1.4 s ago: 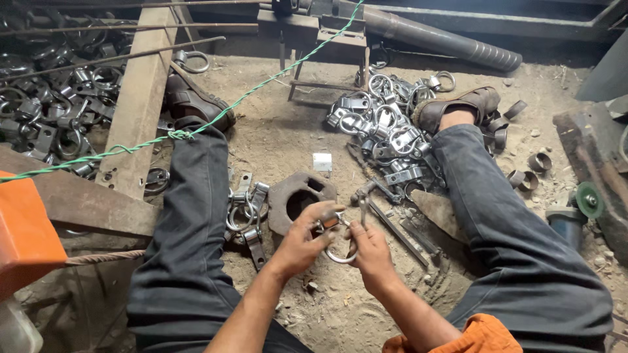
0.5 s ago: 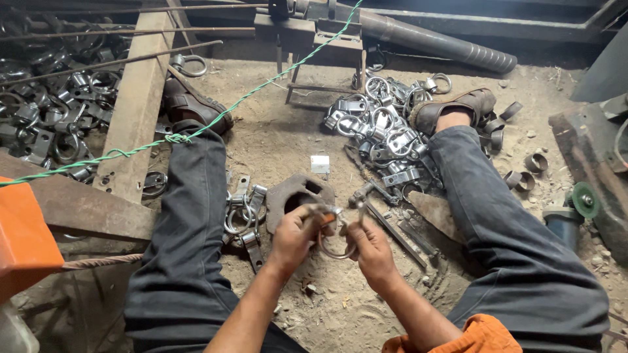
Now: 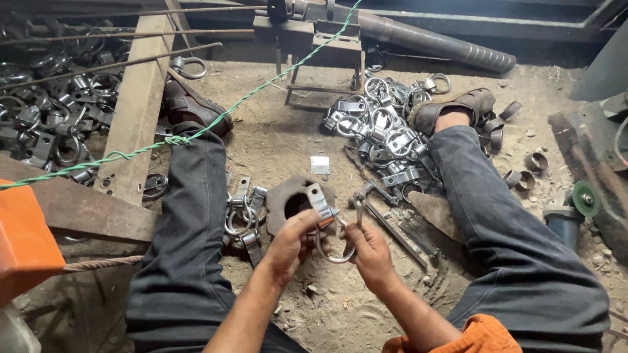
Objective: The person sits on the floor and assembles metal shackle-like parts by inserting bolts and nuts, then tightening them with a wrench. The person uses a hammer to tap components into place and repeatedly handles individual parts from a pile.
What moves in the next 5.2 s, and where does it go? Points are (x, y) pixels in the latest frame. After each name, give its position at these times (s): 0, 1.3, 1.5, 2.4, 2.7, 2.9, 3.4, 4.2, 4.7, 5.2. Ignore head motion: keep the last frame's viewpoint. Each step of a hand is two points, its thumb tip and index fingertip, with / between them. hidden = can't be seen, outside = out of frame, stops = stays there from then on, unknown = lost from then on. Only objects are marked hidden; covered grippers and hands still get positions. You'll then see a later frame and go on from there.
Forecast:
chrome ring shackle with strap: (331, 226) (325, 226) (325, 226) (336, 229) (332, 228) (331, 230) (328, 231) (344, 233) (330, 238) (336, 234)
open-ended steel wrench: (359, 218) (377, 222) (537, 219) (372, 216) (351, 221) (365, 209) (368, 212) (371, 217) (356, 233) (363, 232)
left hand: (318, 214)/(330, 219) (319, 219)/(321, 209) (324, 223)/(326, 209) (330, 222)/(336, 212) (330, 221)/(336, 216) (321, 215)/(333, 215) (317, 216)/(334, 215) (333, 239)/(337, 201) (313, 208)/(335, 228) (311, 210)/(323, 223)
right hand: (352, 225)/(345, 241) (374, 217)/(365, 210) (436, 232)/(432, 223) (364, 231)/(358, 230) (349, 238)/(341, 237) (381, 236)/(370, 237) (414, 237)/(406, 235) (360, 234)/(351, 236) (352, 249)/(351, 256) (357, 246)/(355, 254)

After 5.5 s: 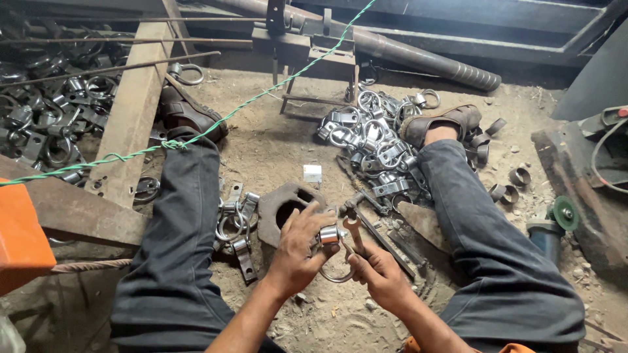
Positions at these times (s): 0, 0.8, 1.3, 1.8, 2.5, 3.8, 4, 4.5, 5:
chrome ring shackle with strap: (335, 251) (331, 247) (309, 243) (320, 234) (321, 233) (325, 242) stops
open-ended steel wrench: (357, 241) (359, 233) (475, 268) (369, 234) (474, 266) (350, 242) (346, 247) stops
left hand: (337, 243)/(335, 218) (321, 231)/(334, 237) (298, 214)/(313, 235) (318, 232)/(323, 214) (324, 257)/(330, 233) (315, 233)/(331, 235) (309, 234)/(325, 229) (317, 234)/(329, 236) (309, 230)/(328, 233)
right hand: (352, 256)/(350, 264) (348, 249)/(350, 254) (410, 257)/(414, 252) (365, 245)/(355, 245) (395, 248)/(381, 249) (357, 255)/(346, 245) (354, 259)/(341, 250) (349, 263)/(341, 249) (352, 258)/(342, 249)

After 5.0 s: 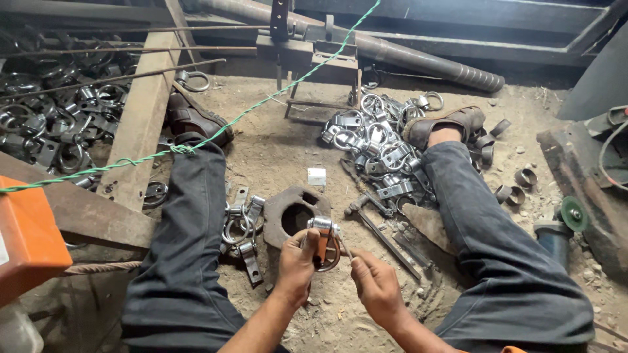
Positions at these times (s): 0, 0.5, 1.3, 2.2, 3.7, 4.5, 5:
chrome ring shackle with strap: (325, 242) (322, 239) (342, 242) (341, 254) (346, 256) (346, 258) (354, 264)
open-ended steel wrench: (347, 251) (428, 227) (364, 239) (361, 243) (371, 243) (370, 245) (373, 249)
left hand: (312, 231)/(331, 235) (299, 220)/(325, 233) (335, 246)/(346, 235) (333, 261)/(330, 233) (328, 260)/(330, 230) (331, 256)/(333, 229) (324, 262)/(345, 232)
right hand: (355, 259)/(346, 250) (414, 249)/(402, 236) (353, 256)/(349, 250) (354, 266)/(350, 269) (363, 263)/(359, 274) (363, 266)/(353, 264) (369, 270)/(358, 268)

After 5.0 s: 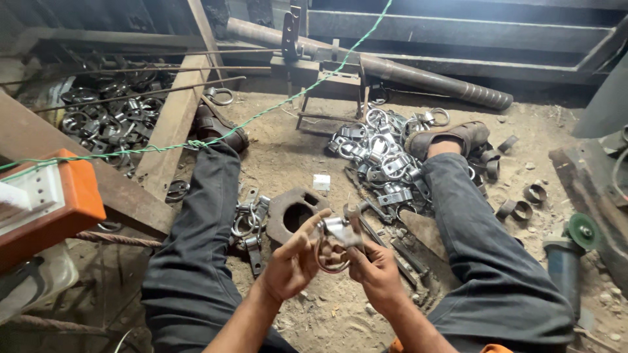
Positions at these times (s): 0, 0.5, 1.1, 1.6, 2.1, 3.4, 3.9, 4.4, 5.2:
chrome ring shackle with strap: (336, 241) (338, 240) (342, 240) (330, 269) (403, 170) stops
open-ended steel wrench: (356, 231) (364, 229) (370, 228) (378, 221) (380, 220) (351, 228) hidden hidden (353, 262)
chrome ring shackle with strap: (245, 216) (245, 216) (245, 216) (245, 216) (245, 216) (240, 202) (312, 232) (339, 248) (339, 257)
left hand: (304, 232)/(329, 213) (295, 219)/(323, 218) (299, 220)/(332, 218) (338, 266)/(341, 266) (366, 179)/(368, 189) (248, 190)/(242, 196) (294, 209)/(308, 216) (318, 244)/(319, 250) (338, 245)/(332, 229)
right hand: (351, 250)/(342, 248) (357, 248)/(348, 250) (363, 248)/(354, 250) (376, 238)/(371, 230) (382, 237)/(375, 232) (354, 244)/(347, 237) (340, 259)/(353, 238) (363, 268)/(365, 256) (337, 262)/(340, 271)

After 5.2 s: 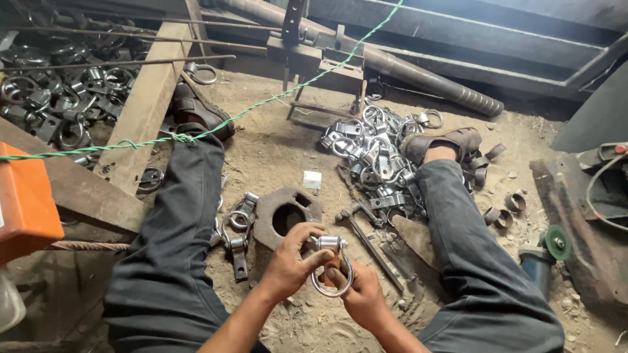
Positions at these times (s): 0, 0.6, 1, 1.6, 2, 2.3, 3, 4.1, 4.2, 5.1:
open-ended steel wrench: (345, 272) (361, 254) (335, 250) (325, 260) (327, 273) (325, 261) (346, 256) (323, 261) (321, 259) (320, 265)
chrome ring shackle with strap: (331, 265) (310, 238) (314, 243) (309, 255) (313, 256) (313, 258) (307, 261) (313, 256) (314, 260) (304, 253)
left hand: (334, 255)/(324, 234) (303, 234)/(310, 223) (307, 236)/(309, 225) (297, 227)/(304, 231) (306, 233)/(313, 235) (301, 229)/(312, 248) (300, 228)/(313, 249) (311, 238)/(309, 250) (301, 229)/(312, 249) (306, 239)/(301, 252)
right hand: (330, 271)/(330, 279) (353, 259)/(355, 249) (343, 259)/(338, 245) (332, 271)/(330, 257) (328, 277)/(318, 265) (330, 268)/(327, 255) (336, 257)/(337, 254) (328, 267)/(329, 282) (327, 266)/(328, 278) (327, 271)/(330, 298)

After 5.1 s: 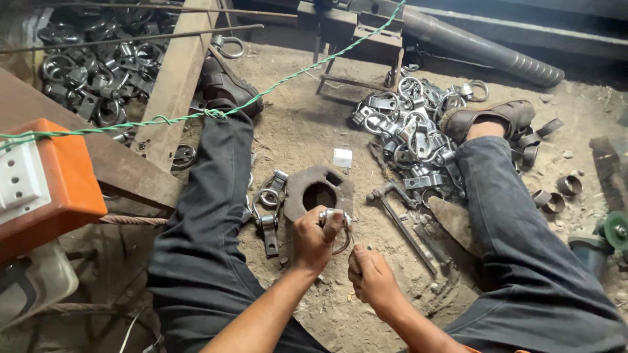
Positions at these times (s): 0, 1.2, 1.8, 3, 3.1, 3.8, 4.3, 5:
chrome ring shackle with strap: (337, 229) (336, 234) (333, 236) (335, 235) (334, 236) (330, 232) (331, 232) (321, 235)
left hand: (339, 216)/(333, 228) (329, 212)/(333, 228) (321, 205)/(331, 227) (321, 203)/(335, 226) (321, 201)/(337, 226) (315, 209)/(322, 226) (325, 210)/(330, 225) (307, 203)/(317, 225)
right hand: (359, 248)/(362, 275) (357, 238)/(361, 263) (351, 239)/(352, 256) (351, 238)/(360, 255) (352, 237)/(363, 256) (349, 242)/(355, 268) (348, 241)/(352, 268) (358, 238)/(360, 260)

